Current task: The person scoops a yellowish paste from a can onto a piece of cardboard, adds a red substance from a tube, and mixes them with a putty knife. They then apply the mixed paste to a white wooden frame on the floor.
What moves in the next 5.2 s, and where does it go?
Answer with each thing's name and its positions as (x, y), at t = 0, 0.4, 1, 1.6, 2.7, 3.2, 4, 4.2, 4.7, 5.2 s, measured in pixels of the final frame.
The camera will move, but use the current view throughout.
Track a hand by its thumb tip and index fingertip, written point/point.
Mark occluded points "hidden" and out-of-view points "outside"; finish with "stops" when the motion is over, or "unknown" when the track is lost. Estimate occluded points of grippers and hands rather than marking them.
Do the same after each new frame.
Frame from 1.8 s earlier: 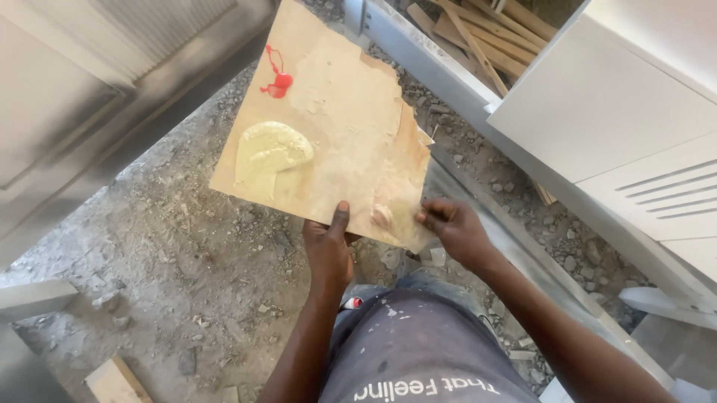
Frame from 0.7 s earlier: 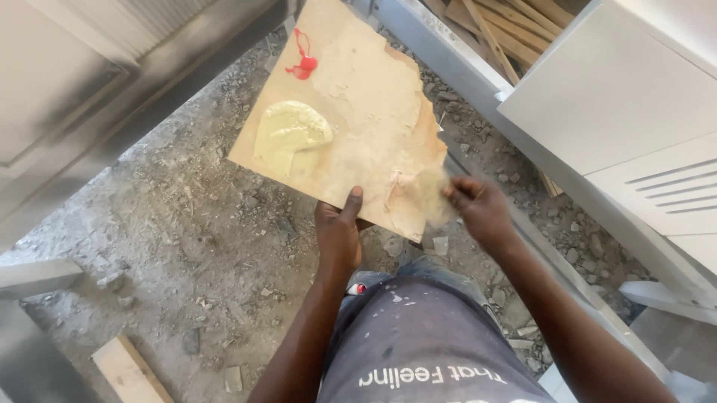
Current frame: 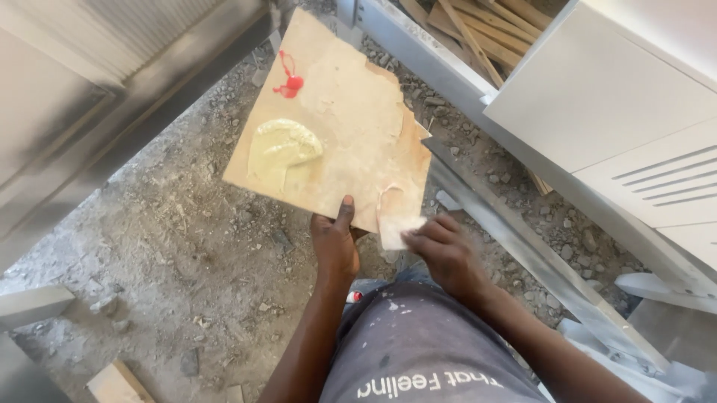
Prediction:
plywood mixing board: (329, 132) (327, 137) (331, 141) (339, 134) (342, 139) (344, 139) (348, 146) (359, 143) (383, 138) (397, 166)
small flat putty spreader: (399, 232) (433, 216) (423, 218) (409, 225) (425, 229) (440, 221) (451, 202) (431, 231) (460, 226) (469, 197)
left hand: (347, 199)/(345, 195) (347, 193)/(345, 184) (348, 204)/(347, 201) (354, 202)/(353, 197) (355, 215)/(353, 210) (357, 210)/(354, 204) (363, 215)/(363, 211) (368, 214)/(366, 209) (398, 190)/(391, 194) (415, 209)/(409, 207)
right hand: (416, 238)/(407, 245) (452, 212)/(447, 208) (434, 208)/(431, 203) (419, 237)/(414, 238) (439, 220)/(435, 216) (457, 221)/(452, 227) (463, 206)/(460, 202) (441, 219)/(439, 215) (481, 218)/(475, 220) (473, 190)/(467, 190)

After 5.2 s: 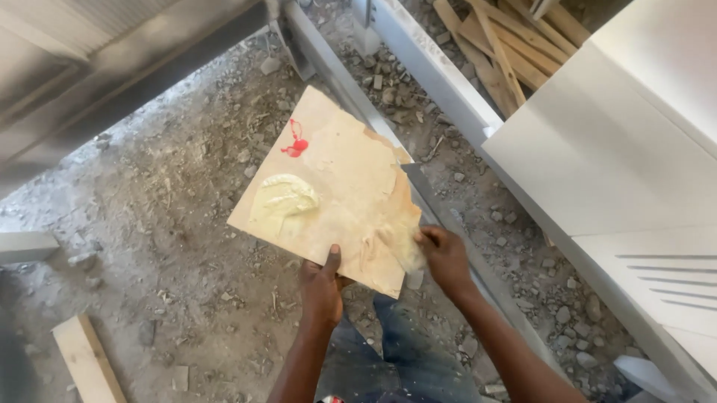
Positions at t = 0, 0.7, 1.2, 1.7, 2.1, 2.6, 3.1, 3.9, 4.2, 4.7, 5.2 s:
plywood mixing board: (328, 195) (305, 183) (321, 187) (313, 178) (314, 169) (304, 186) (306, 186) (298, 180) (288, 189) (290, 184) (292, 194)
small flat putty spreader: (407, 246) (357, 269) (376, 241) (359, 252) (358, 242) (430, 169) (402, 157) (405, 166) (405, 159) (378, 147) (398, 161)
left hand: (334, 249)/(337, 243) (305, 235)/(309, 231) (315, 249)/(319, 245) (319, 232)/(321, 228) (323, 228)/(322, 223) (312, 235)/(317, 234) (301, 230)/(308, 235) (285, 217)/(286, 214) (274, 226)/(277, 226) (276, 222)/(277, 219) (280, 233)/(288, 243)
right hand: (409, 240)/(409, 237) (378, 262)/(371, 262) (381, 234)/(382, 234) (373, 256)/(368, 260) (374, 247)/(367, 249) (432, 169)/(433, 164) (412, 160)/(410, 155) (408, 172)/(408, 168) (404, 167)/(410, 161) (387, 153)/(385, 151) (400, 170)/(397, 162)

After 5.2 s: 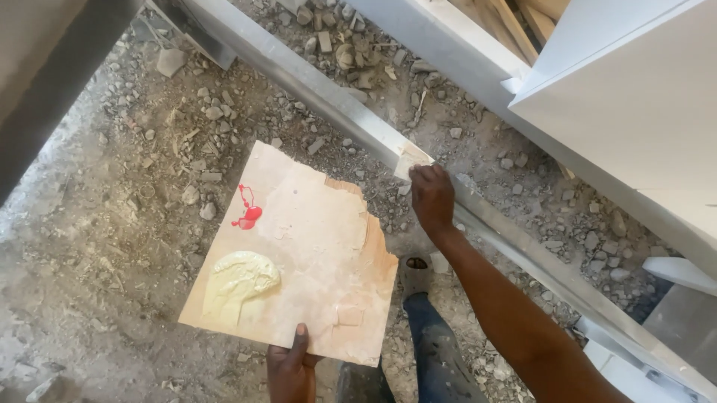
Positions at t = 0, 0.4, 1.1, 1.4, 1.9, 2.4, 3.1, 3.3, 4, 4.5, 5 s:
plywood mixing board: (291, 260) (299, 264) (300, 273) (306, 273) (306, 274) (306, 270) (317, 273) (316, 272) (300, 269) (287, 263) (293, 253)
small flat putty spreader: (411, 162) (425, 169) (422, 171) (412, 182) (409, 166) (406, 185) (424, 168) (412, 164) (412, 146) (387, 158) (427, 165)
left hand: (300, 325)/(313, 327) (308, 329)/(312, 319) (309, 336)/(317, 347) (313, 335)/(311, 320) (312, 338)/(313, 325) (310, 333)/(310, 317) (322, 336)/(332, 337) (321, 334)/(332, 334) (303, 333)/(310, 327) (289, 335)/(282, 315) (292, 322)/(289, 304)
right hand: (417, 174)/(411, 165) (423, 168)/(422, 165) (421, 172)/(421, 167) (427, 184)/(423, 189) (413, 166)/(408, 178) (414, 184)/(413, 188) (428, 164)/(424, 162) (420, 175)/(414, 176) (412, 155)/(410, 155) (397, 161)/(394, 176) (433, 167)/(434, 164)

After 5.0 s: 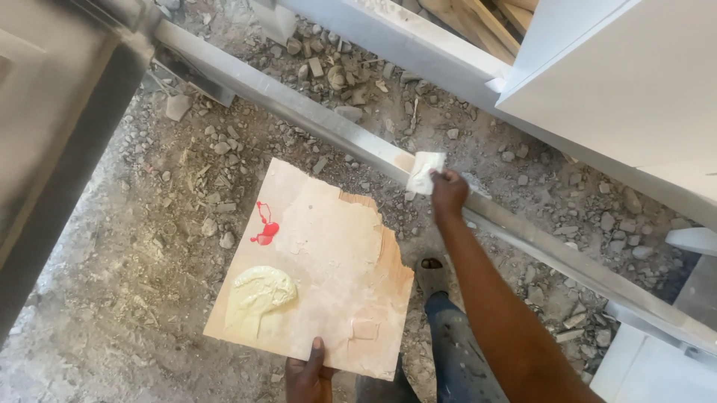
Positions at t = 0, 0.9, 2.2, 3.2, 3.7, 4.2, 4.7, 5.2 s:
plywood mixing board: (310, 273) (318, 247) (336, 246) (372, 243) (386, 270) stops
small flat putty spreader: (426, 172) (473, 204) (460, 192) (502, 238) (516, 248) (517, 232) (531, 247) (509, 236)
left hand: (316, 339)/(312, 322) (328, 315)/(314, 291) (330, 318)/(320, 293) (353, 314)/(343, 278) (369, 339)/(358, 308) (380, 348)/(366, 313) (377, 350)/(362, 316) (375, 356)/(362, 321)
right hand: (432, 174)/(433, 171) (478, 203)/(477, 205) (458, 201)/(461, 194) (510, 245)/(512, 237) (520, 256)/(513, 250) (516, 241)/(517, 235) (529, 251)/(533, 245) (507, 242)/(505, 238)

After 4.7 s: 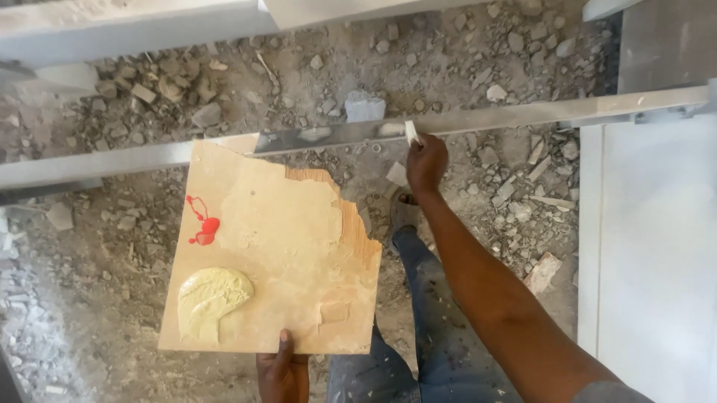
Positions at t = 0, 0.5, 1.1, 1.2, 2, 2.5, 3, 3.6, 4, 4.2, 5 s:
plywood mixing board: (268, 253) (273, 256) (359, 235) (388, 222) (564, 155) (568, 137) (557, 141) (620, 156) (613, 174) (588, 169) (617, 198)
small flat putty spreader: (411, 133) (385, 136) (507, 179) (527, 177) (589, 109) (636, 103) (644, 130) (702, 166) outside outside outside
left hand: (283, 330)/(273, 304) (290, 334)/(278, 306) (379, 312)/(358, 284) (412, 296)/(399, 286) (586, 219)/(540, 199) (588, 193)/(540, 171) (568, 201)/(532, 182) (644, 225)/(610, 207) (656, 238)/(601, 215) (647, 240)/(596, 221) (697, 251)/(636, 237)
right hand: (411, 138)/(412, 129) (386, 143)/(384, 141) (514, 177)/(507, 181) (536, 174)/(525, 179) (594, 117)/(583, 117) (659, 102)/(635, 106) (642, 141)/(631, 141) (713, 165)/(693, 163) outside outside outside

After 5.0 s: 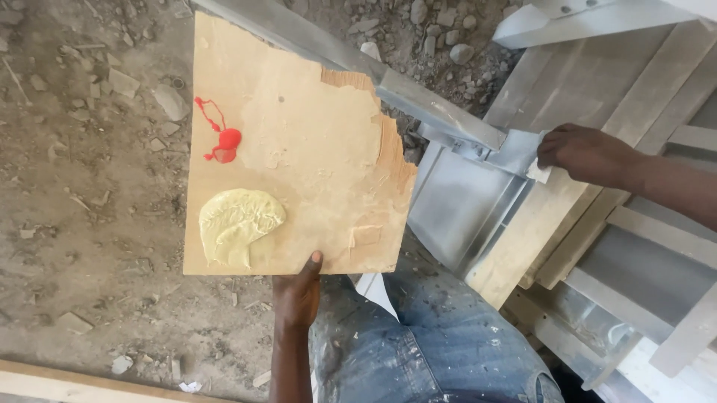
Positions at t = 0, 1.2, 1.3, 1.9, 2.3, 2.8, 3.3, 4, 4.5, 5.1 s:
plywood mixing board: (290, 159) (270, 174) (271, 171) (266, 181) (264, 178) (265, 178) (258, 186) (253, 185) (251, 184) (235, 196)
small flat putty spreader: (539, 170) (544, 140) (550, 146) (536, 143) (530, 148) (528, 153) (539, 171) (547, 131) (555, 126) (482, 139)
left hand: (318, 252)/(299, 218) (311, 259)/(299, 232) (311, 259)/(301, 235) (307, 258)/(288, 227) (308, 257)/(286, 223) (307, 261)/(291, 228) (302, 268)/(283, 232) (300, 268)/(285, 236) (302, 263)/(287, 232) (286, 268)/(270, 290)
right hand: (573, 158)/(544, 169) (570, 130)/(540, 142) (577, 131)/(544, 145) (553, 127)/(530, 138) (546, 131)/(521, 141) (548, 141)/(522, 152) (551, 154)/(532, 164) (555, 123)/(531, 128) (570, 110)/(549, 122) (488, 135)/(483, 130)

